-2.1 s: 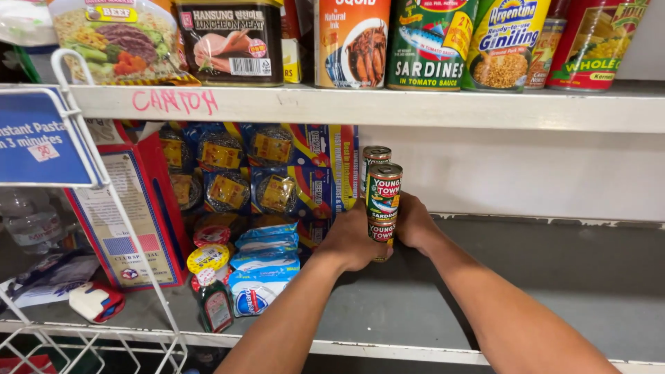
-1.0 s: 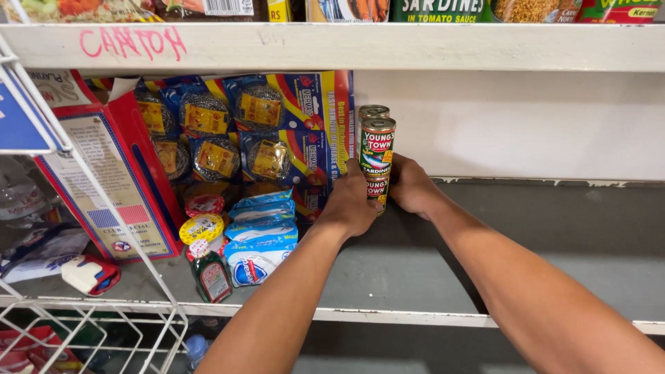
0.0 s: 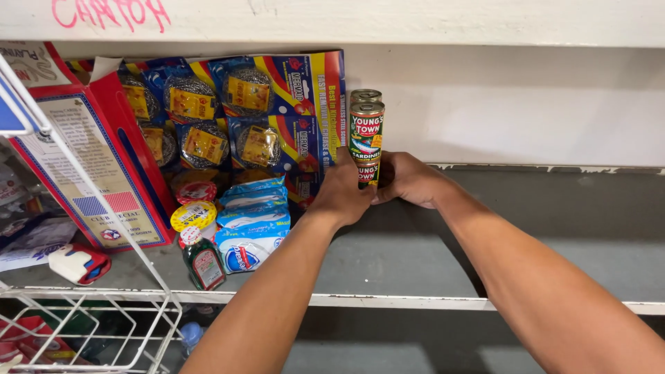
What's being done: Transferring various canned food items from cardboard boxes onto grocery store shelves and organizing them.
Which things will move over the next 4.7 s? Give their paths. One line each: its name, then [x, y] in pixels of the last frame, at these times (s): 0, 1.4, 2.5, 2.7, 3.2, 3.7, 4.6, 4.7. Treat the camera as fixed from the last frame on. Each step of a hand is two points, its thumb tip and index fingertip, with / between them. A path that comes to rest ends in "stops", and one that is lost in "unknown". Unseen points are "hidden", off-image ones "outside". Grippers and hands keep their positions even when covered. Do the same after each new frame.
Young's Town sardine can: [367, 177] [405, 144] stops
left hand: [372, 189]/[349, 152] [585, 145]/[593, 135] unknown
right hand: [374, 202]/[358, 171] [565, 195]/[554, 186] unknown

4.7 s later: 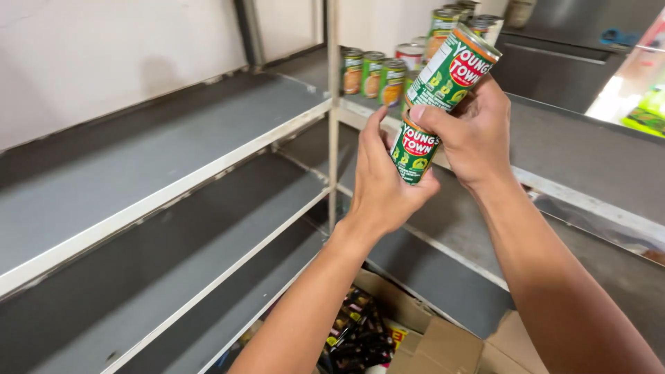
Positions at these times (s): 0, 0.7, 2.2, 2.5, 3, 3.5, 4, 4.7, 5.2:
Young's Town sardine can: [454, 71] outside outside outside outside outside outside outside outside
Young's Town sardine can: [415, 152] outside outside outside outside outside outside outside outside
left hand: [429, 172]/[386, 112] outside outside outside outside outside outside outside outside
right hand: [416, 110]/[432, 75] outside outside outside outside outside outside outside outside

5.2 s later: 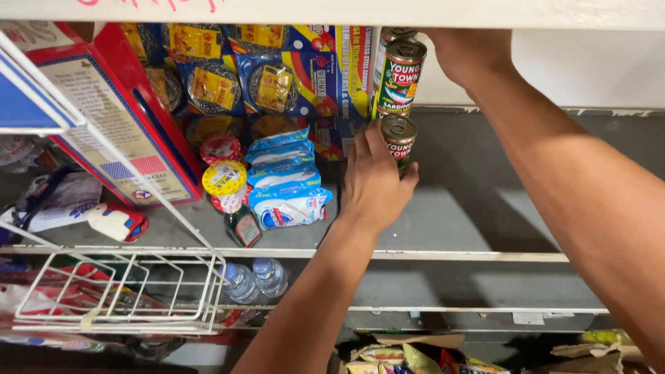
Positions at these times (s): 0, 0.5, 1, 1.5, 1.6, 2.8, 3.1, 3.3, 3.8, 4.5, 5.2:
Young's Town sardine can: [400, 75] [385, 58] [372, 42] [373, 41] [376, 43] [363, 59] [363, 59] [363, 59] [363, 59] hidden hidden
Young's Town sardine can: [397, 143] [389, 142] [360, 164] [360, 164] [360, 164] [360, 164] [360, 164] [354, 162] [381, 97] [362, 71] [370, 66]
left hand: [414, 167]/[376, 119] [400, 142]/[354, 109] [327, 48]/[338, 41] [340, 45]/[360, 44] [341, 42]/[364, 45] [323, 42]/[338, 46] [329, 42]/[338, 52] [335, 48]/[338, 58] [336, 52]/[345, 57] [347, 60]/[353, 55] [363, 67]/[358, 63]
right hand: [410, 18]/[427, 13] [382, 39]/[395, 33] [364, 53]/[380, 42] [360, 63]/[378, 56] [362, 64]/[379, 56] [353, 117]/[379, 100] [373, 177]/[412, 160] [353, 172]/[386, 161] [384, 107]/[389, 95] [366, 55]/[375, 55] [372, 90]/[378, 73]

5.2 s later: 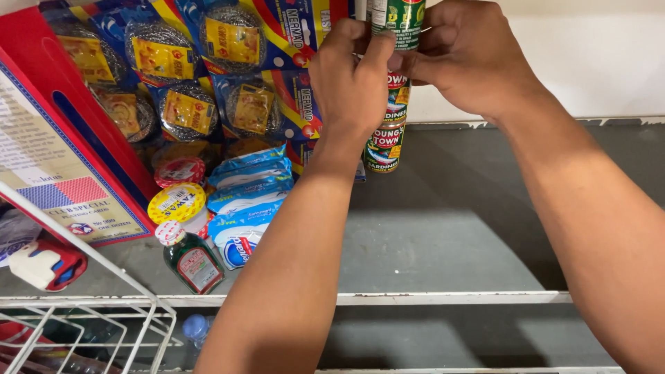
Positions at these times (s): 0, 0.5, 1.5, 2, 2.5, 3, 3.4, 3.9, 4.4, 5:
Young's Town sardine can: [397, 21] [394, 42] stops
left hand: [384, 31]/[375, 33] [375, 29]/[352, 17] unknown
right hand: [399, 65]/[405, 42] [397, 150]/[436, 84] unknown

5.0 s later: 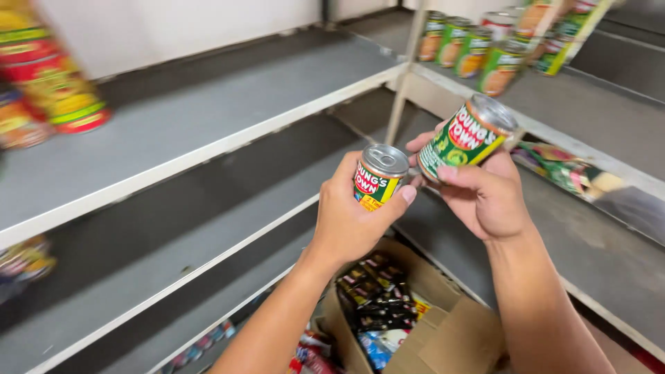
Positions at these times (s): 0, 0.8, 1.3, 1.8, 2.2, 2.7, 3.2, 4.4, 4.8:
Young's Town sardine can: [468, 139] outside outside [9, 338] [11, 311] [10, 300] outside outside [3, 305]
Young's Town sardine can: [378, 179] outside [18, 342] [28, 316] [24, 310] [28, 301] [32, 306] [34, 299] [60, 314]
left hand: [412, 188]/[391, 160] outside [2, 372]/outside [18, 349]/outside [12, 343]/outside [24, 340]/outside [19, 344]/outside [17, 338]/outside outside
right hand: [444, 163]/[439, 129] outside outside outside outside/[0, 301] outside/[5, 291] outside outside [14, 303]/[23, 265]

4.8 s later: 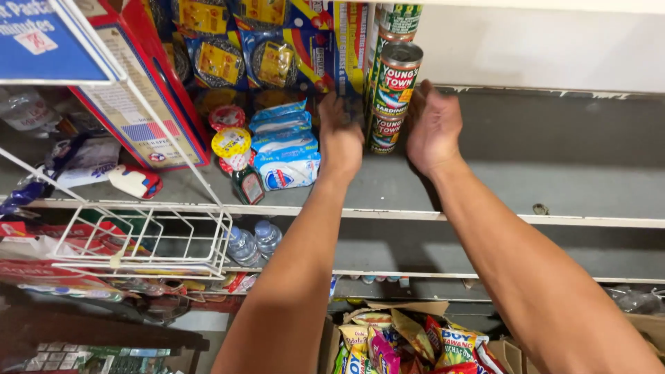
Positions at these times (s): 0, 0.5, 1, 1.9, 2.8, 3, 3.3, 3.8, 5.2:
left hand: [358, 121]/[333, 88] [348, 83]/[381, 73] [347, 84]/[380, 72] [407, 142]/[395, 111] unknown
right hand: [433, 98]/[420, 71] [437, 75]/[375, 75] [435, 73]/[376, 75] [476, 144]/[470, 140] unknown

